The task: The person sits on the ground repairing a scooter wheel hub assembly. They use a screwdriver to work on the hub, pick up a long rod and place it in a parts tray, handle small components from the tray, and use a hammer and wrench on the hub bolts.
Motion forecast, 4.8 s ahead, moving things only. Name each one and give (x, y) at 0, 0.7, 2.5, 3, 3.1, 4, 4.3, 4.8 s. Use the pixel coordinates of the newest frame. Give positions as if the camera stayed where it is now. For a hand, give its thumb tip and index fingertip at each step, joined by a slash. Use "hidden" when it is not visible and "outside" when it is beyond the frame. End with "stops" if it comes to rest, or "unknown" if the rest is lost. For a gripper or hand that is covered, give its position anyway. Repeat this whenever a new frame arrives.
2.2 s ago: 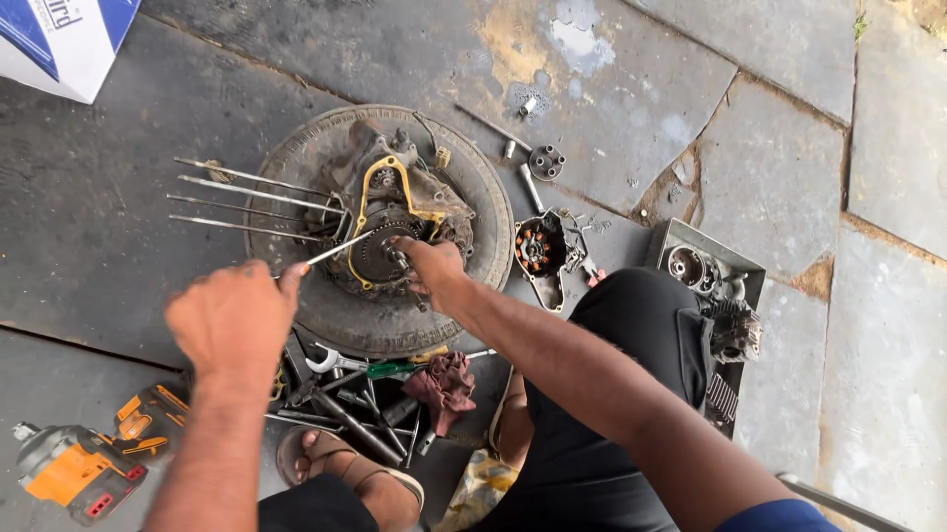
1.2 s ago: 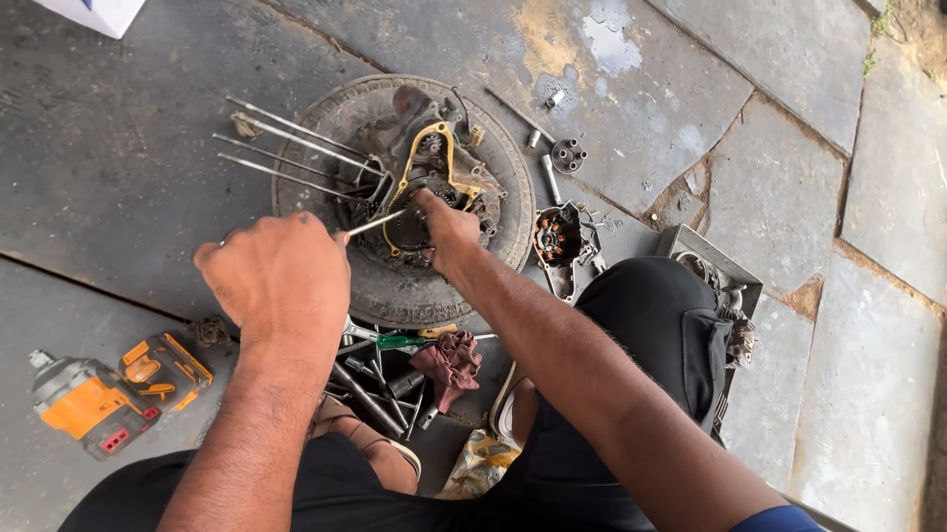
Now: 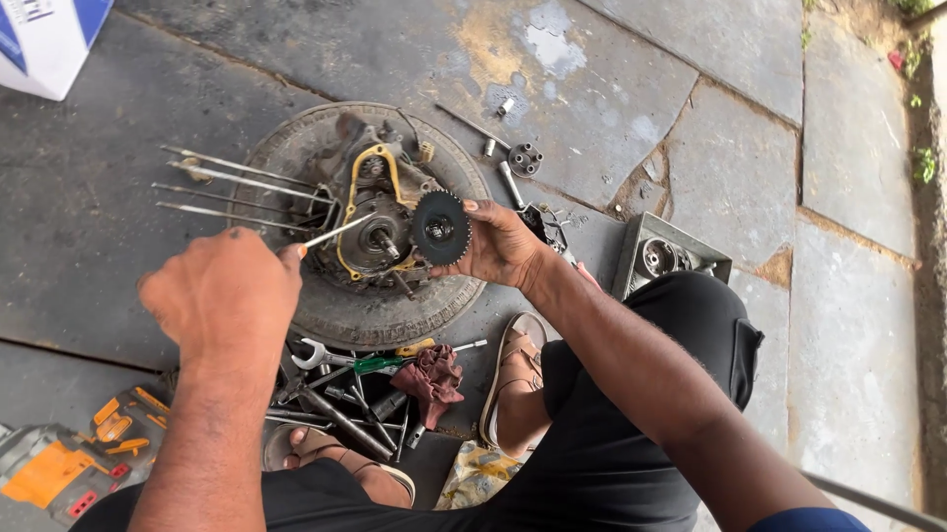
green-handled screwdriver: (326, 236) (436, 203) hidden hidden hidden (123, 396) (142, 422) (142, 422)
large dark toothed gear: (440, 228) (491, 244) (595, 312) (650, 270) (668, 277) hidden hidden hidden
dark red rag: (429, 381) (429, 381) (429, 381) (429, 381) (429, 381) (429, 381) (352, 385) (376, 381)
right hand: (466, 203)/(430, 208) (530, 229)/(434, 225) (607, 301)/(576, 318) (651, 280)/(640, 300) (611, 304)/(621, 312) (446, 237)/(438, 224) (453, 272)/(447, 268) (389, 323)/(382, 331)

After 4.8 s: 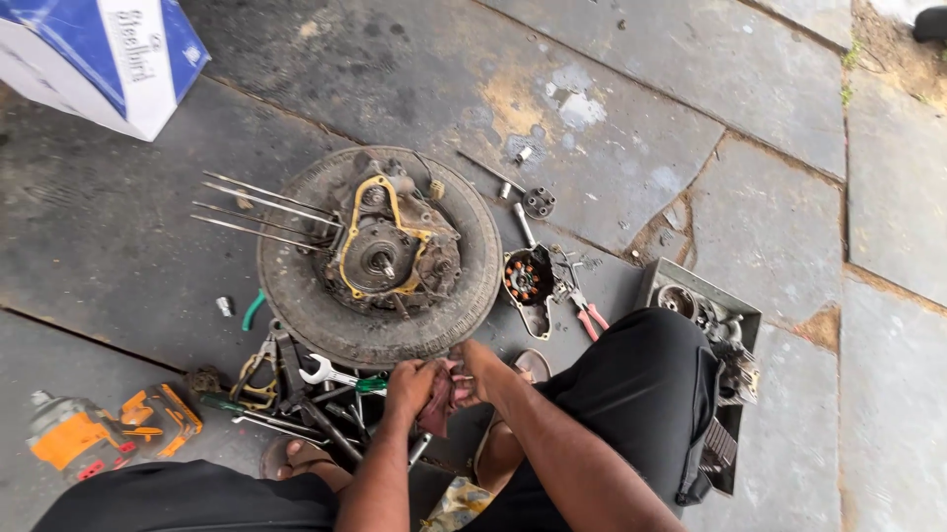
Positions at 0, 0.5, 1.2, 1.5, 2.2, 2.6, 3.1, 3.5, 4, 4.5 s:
dark red rag: (441, 396) (476, 380) (492, 375) (468, 358) (468, 344) (459, 333) (449, 341) (449, 339) (448, 364) hidden
small steel gear: (374, 197) (374, 197) (374, 197) (374, 197) (374, 197) (434, 156) stops
left hand: (440, 363)/(435, 378) (453, 338)/(450, 336) (458, 336)/(437, 338) (433, 342)/(436, 337) (422, 336)/(425, 356) (430, 335)/(434, 353) (433, 334)/(435, 347) stops
right hand: (454, 348)/(447, 357) (459, 335)/(444, 343) (453, 342)/(443, 347) (445, 351)/(428, 355) (423, 210)/(443, 202) (422, 194)/(443, 183) (418, 189)/(438, 185) (418, 186)/(442, 184) (418, 185)/(436, 189) (417, 187)/(436, 193)

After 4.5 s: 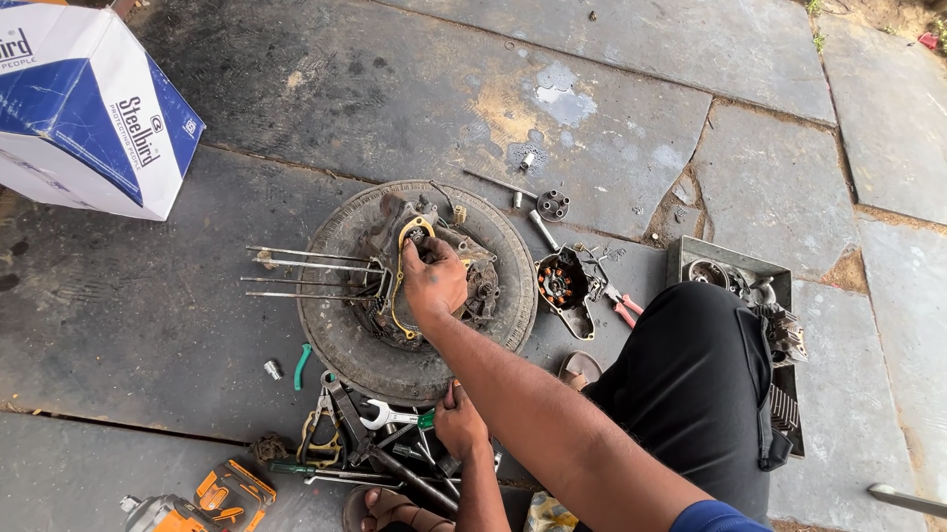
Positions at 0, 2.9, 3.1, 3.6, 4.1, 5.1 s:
dark red rag: hidden (485, 418) (490, 422) (487, 409) (470, 414) (466, 430)
small steel gear: (419, 236) (762, 283) hidden hidden hidden hidden
left hand: (458, 380)/(463, 392) (458, 410)/(459, 419) (473, 395)/(477, 406) (465, 393)/(456, 407) (445, 389)/(463, 391) (465, 422)/(467, 419)
right hand: (407, 245)/(426, 244) (747, 279)/(769, 285) (721, 272)/(734, 275) (560, 330)/(562, 279) (469, 395)/(454, 364) (467, 388)/(468, 391)

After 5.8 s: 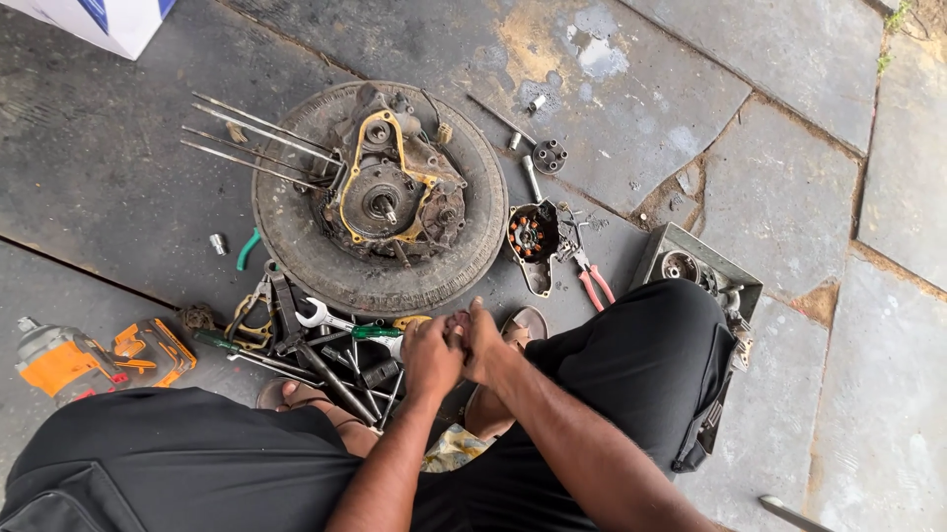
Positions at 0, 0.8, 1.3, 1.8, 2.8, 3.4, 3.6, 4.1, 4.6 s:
dark red rag: (457, 330) (464, 314) (471, 301) (472, 298) (439, 317) (432, 330) (420, 317) (466, 289) (467, 303)
left hand: (461, 329)/(448, 313) (461, 320)/(456, 317) (469, 317)/(463, 306) (469, 313)/(461, 301) (434, 298)/(434, 307) (417, 287)/(423, 287) (400, 286)/(404, 285) (474, 304)/(474, 293) (470, 319)/(471, 296)
right hand: (478, 297)/(446, 317) (467, 301)/(455, 302) (482, 285)/(469, 287) (487, 287)/(472, 287) (450, 291)/(410, 310) (444, 291)/(416, 315) (443, 289)/(406, 295) (474, 286)/(455, 285) (476, 288)/(461, 291)

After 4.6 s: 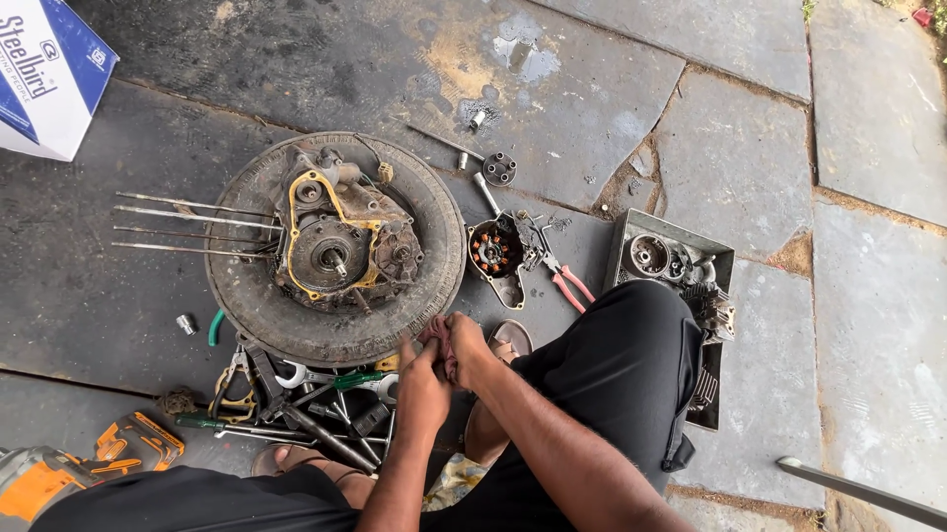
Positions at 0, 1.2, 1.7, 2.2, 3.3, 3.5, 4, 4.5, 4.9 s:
dark red rag: (438, 341) (447, 324) (371, 342) (414, 362) (426, 372) (427, 371) stops
left hand: (442, 358)/(439, 335) (442, 364)/(443, 346) (367, 345)/(366, 335) (412, 354)/(411, 359) (423, 362)/(419, 368) (423, 362)/(419, 370) (429, 361)/(424, 369) stops
right hand: (446, 324)/(430, 330) (451, 307)/(435, 315) (430, 307)/(386, 343) (383, 301)/(359, 272) (518, 199)/(526, 169) (480, 209)/(490, 194) (370, 235)/(377, 223) (368, 234)/(378, 226) (426, 161)/(429, 154)

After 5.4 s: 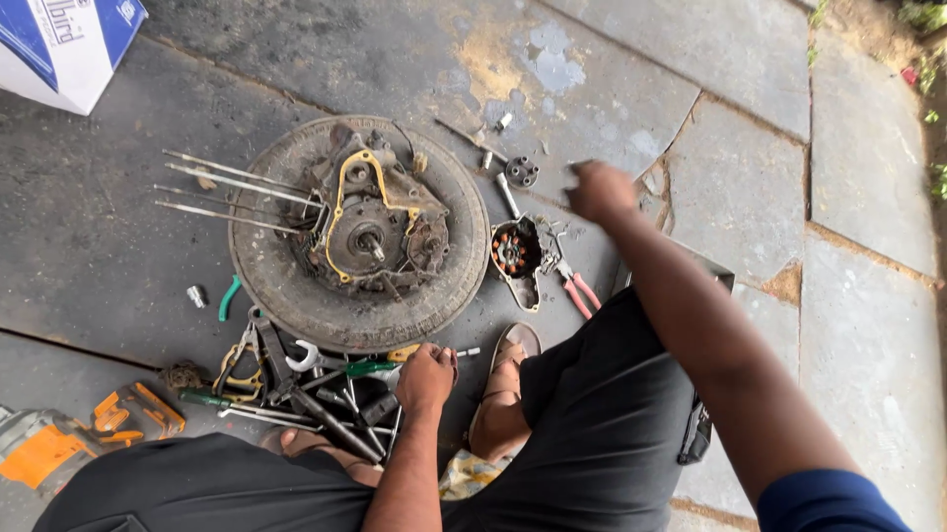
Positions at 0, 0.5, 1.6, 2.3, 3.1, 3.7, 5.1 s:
dark red rag: (450, 359) (456, 358) (456, 355) (456, 354) (456, 354) hidden (470, 359)
left hand: (448, 352)/(439, 357) (452, 347)/(446, 354) (453, 345)/(449, 355) (465, 354)/(443, 344) (461, 355)/(451, 350) (472, 358)/(441, 351) (468, 347)/(459, 353)
right hand: (561, 197)/(570, 179) (354, 239)/(364, 228) (351, 241)/(366, 239) (339, 269)/(347, 255) (352, 334)/(367, 329) (350, 275)/(353, 264) (427, 260)/(432, 254)

